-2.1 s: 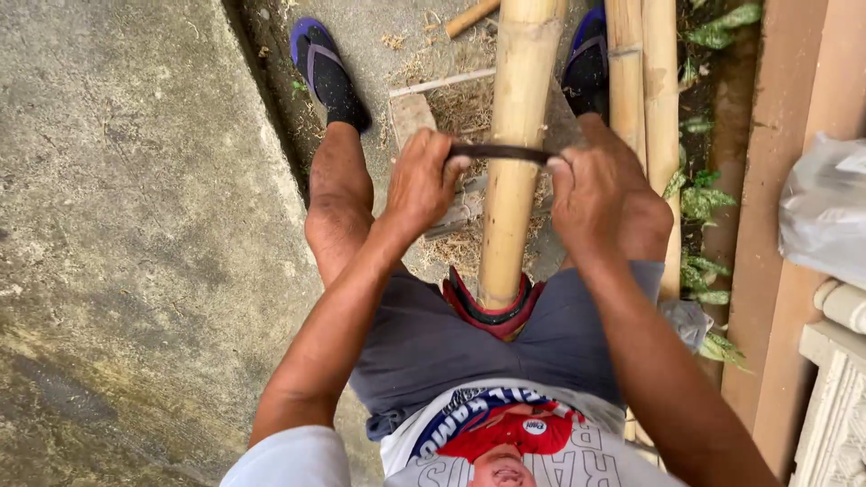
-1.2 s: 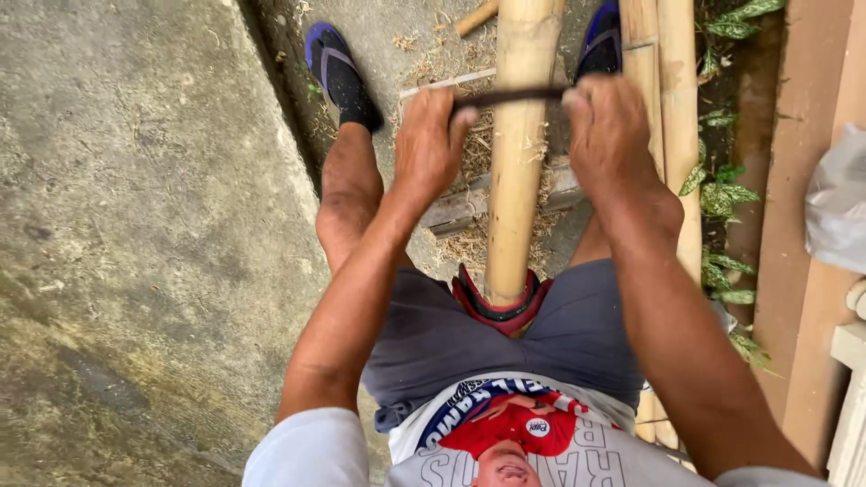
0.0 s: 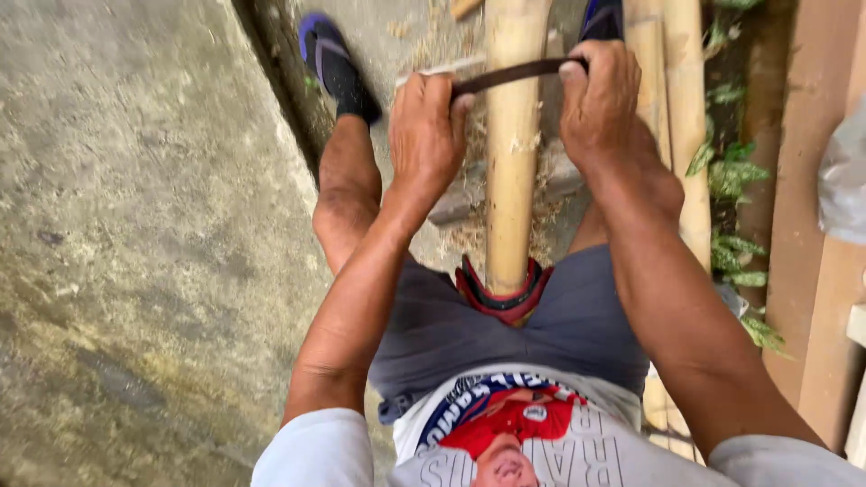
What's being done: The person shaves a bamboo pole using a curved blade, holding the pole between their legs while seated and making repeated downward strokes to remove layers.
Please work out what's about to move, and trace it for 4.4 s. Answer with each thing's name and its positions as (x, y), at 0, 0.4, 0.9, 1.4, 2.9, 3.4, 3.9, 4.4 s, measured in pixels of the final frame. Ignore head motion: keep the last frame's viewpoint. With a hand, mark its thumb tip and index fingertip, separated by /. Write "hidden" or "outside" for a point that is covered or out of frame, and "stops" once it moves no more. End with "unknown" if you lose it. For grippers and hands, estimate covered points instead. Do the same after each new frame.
curved dark blade: (511, 73) (511, 87) (513, 70) (506, 68) (495, 155) (497, 9) (369, 173) (394, 170)
thick pale bamboo pole: (513, 129) (513, 129) (513, 129) (513, 129) (513, 129) (513, 129) (538, 104) (524, 66)
left hand: (469, 95)/(451, 91) (473, 108)/(455, 102) (475, 103)/(460, 94) (465, 106)/(451, 105) (462, 167)/(449, 161) (459, 39)/(445, 48) (382, 228)/(387, 230) (400, 223)/(405, 223)
right hand: (570, 64)/(576, 61) (571, 82)/(576, 75) (564, 60)/(574, 52) (564, 58)/(569, 49) (548, 157)/(561, 149) (570, 6)/outside (530, 19)/outside (494, 127)/(488, 78)

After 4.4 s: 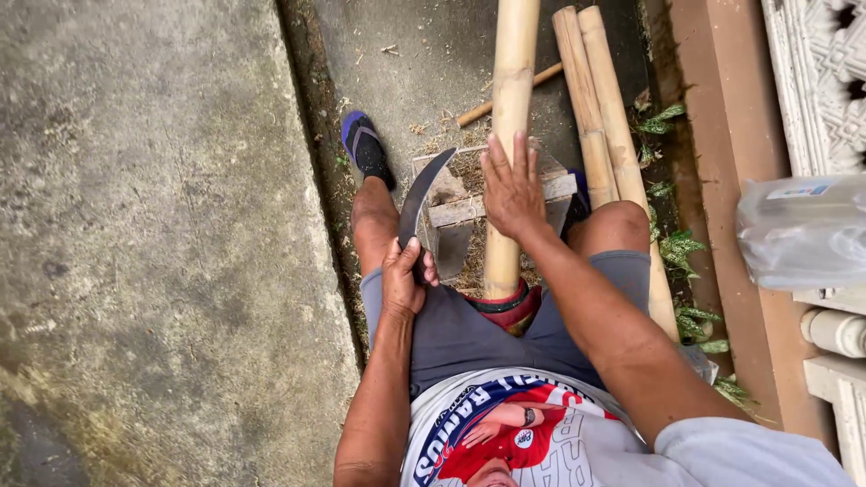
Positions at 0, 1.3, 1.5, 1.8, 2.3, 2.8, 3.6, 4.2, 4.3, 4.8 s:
curved dark blade: (415, 196) (488, 160) (493, 154) (500, 172) (496, 178) (496, 205) (511, 201) (417, 119) (399, 138) (385, 151)
thick pale bamboo pole: (509, 138) (495, 188) (497, 188) (496, 192) (497, 200) (499, 191) (502, 189) (502, 183) stops
left hand: (414, 238)/(418, 240) (468, 191)/(459, 195) (471, 183)/(461, 190) (473, 187)/(465, 193) (465, 189)/(455, 194) (467, 211)/(456, 212) (480, 207)/(464, 208) (412, 163)/(414, 169) (394, 185)/(396, 190) (382, 194)/(385, 204)
right hand: (487, 184)/(484, 152) (470, 268)/(510, 240) (470, 267)/(512, 238) (467, 267)/(510, 238) (471, 272)/(511, 241) (474, 266)/(513, 237) (476, 267)/(516, 238) (482, 251)/(524, 216) (480, 211)/(528, 172) (522, 84)/(529, 73)

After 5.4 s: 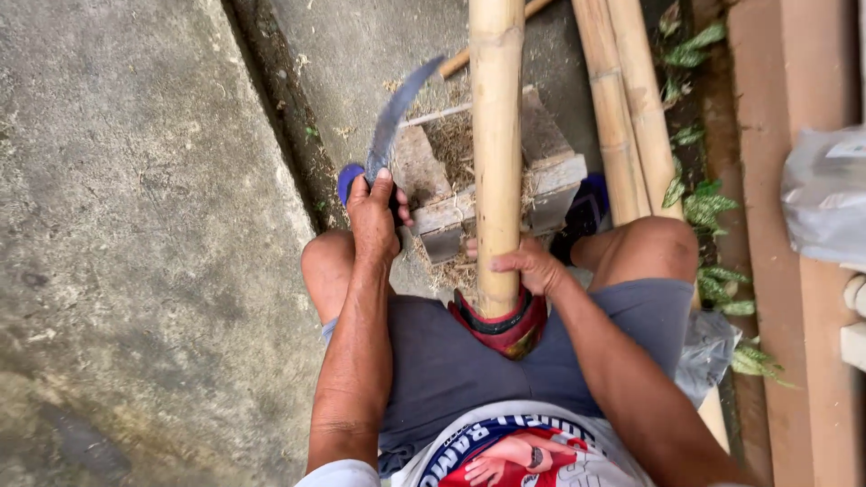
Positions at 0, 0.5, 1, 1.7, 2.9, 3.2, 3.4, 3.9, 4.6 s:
curved dark blade: (392, 115) (406, 113) (408, 109) (411, 92) (410, 142) (413, 148) (411, 140) (417, 79) outside
thick pale bamboo pole: (497, 149) (499, 125) (495, 128) (523, 121) (523, 121) (523, 121) (523, 121) (523, 121) (524, 67)
left hand: (386, 171)/(386, 181) (397, 162)/(397, 173) (400, 162)/(400, 169) (408, 142)/(409, 150) (407, 188)/(407, 192) (409, 194)/(408, 203) (408, 186)/(407, 193) (403, 142)/(405, 156) (440, 35)/(430, 51)
right hand: (491, 261)/(476, 232) (495, 254)/(480, 234) (475, 250)/(502, 225) (584, 242)/(591, 232) (566, 233)/(565, 234) (602, 282)/(598, 285) (621, 323)/(615, 326) (668, 288)/(664, 279) (473, 184)/(535, 131)

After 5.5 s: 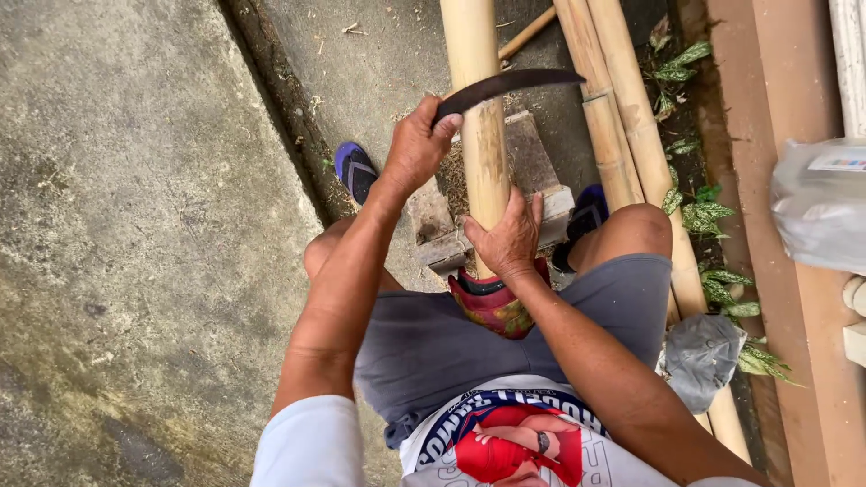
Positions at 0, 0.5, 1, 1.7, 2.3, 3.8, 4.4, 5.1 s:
curved dark blade: (492, 85) (493, 95) (496, 94) (454, 34) (501, 98) (477, 97) (505, 157) (485, 79)
thick pale bamboo pole: (483, 129) (485, 141) (487, 141) (488, 137) (490, 134) (487, 138) (483, 134) (489, 149)
left hand: (449, 104)/(445, 113) (458, 98)/(441, 109) (456, 107)/(445, 116) (435, 69)/(433, 79) (455, 100)/(445, 106) (443, 113)/(436, 119) (470, 177)/(464, 177) (442, 114)/(438, 120)
right hand: (465, 220)/(508, 183) (465, 223)/(504, 187) (467, 222)/(509, 187) (466, 216)/(510, 177) (466, 214)/(508, 176) (463, 214)/(506, 178) (463, 216)/(504, 178) (474, 250)/(515, 209)

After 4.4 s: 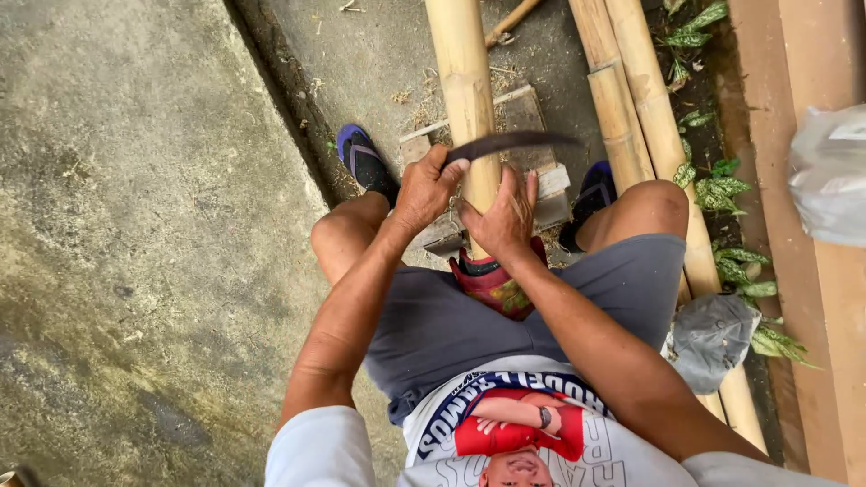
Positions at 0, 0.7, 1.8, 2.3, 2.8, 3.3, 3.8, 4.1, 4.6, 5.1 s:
curved dark blade: (501, 141) (477, 59) (488, 70) (472, 47) (450, 24) (483, 70) (459, 30) (460, 28) (476, 67) (486, 73)
thick pale bamboo pole: (471, 119) (477, 131) (483, 129) (482, 135) (479, 131) (479, 127) (483, 136) (482, 135) (492, 134) (498, 101)
left hand: (464, 163)/(459, 163) (433, 98)/(429, 104) (437, 98)/(434, 102) (435, 90)/(430, 94) (440, 81)/(428, 86) (456, 93)/(442, 87) (446, 96)/(437, 96) (447, 92)/(437, 94) (439, 112)/(439, 119) (449, 106)/(442, 116)
right hand: (460, 203)/(501, 162) (473, 237)/(514, 194) (472, 233)/(519, 191) (474, 232)/(515, 190) (471, 234)/(515, 189) (472, 231)/(516, 189) (473, 233)/(517, 192) (472, 237)/(517, 193) (484, 239)/(523, 198) (513, 194)/(528, 179)

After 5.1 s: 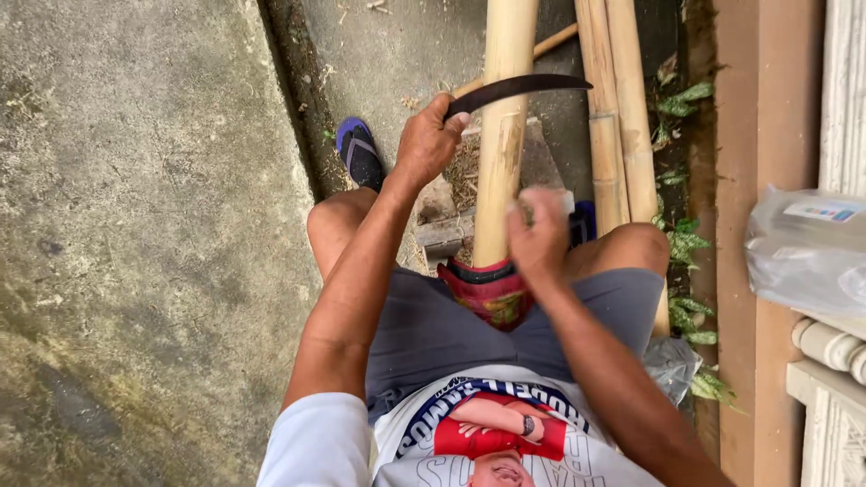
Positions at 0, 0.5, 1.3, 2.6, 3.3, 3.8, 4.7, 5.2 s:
curved dark blade: (506, 88) (499, 118) (506, 119) (504, 112) (500, 135) (497, 167) (500, 145) (494, 100)
left hand: (466, 111)/(456, 119) (475, 121)/(458, 126) (478, 133)/(464, 137) (476, 123)/(462, 118) (473, 151)/(459, 152) (472, 163)/(464, 153) (469, 152)/(456, 142) (466, 118)/(456, 114)
right hand: (508, 204)/(522, 194) (539, 120)/(544, 110) (545, 119)/(549, 106) (549, 113)/(548, 103) (548, 133)/(549, 121) (545, 157)/(545, 149) (547, 148)/(549, 141) (550, 107)/(555, 113)

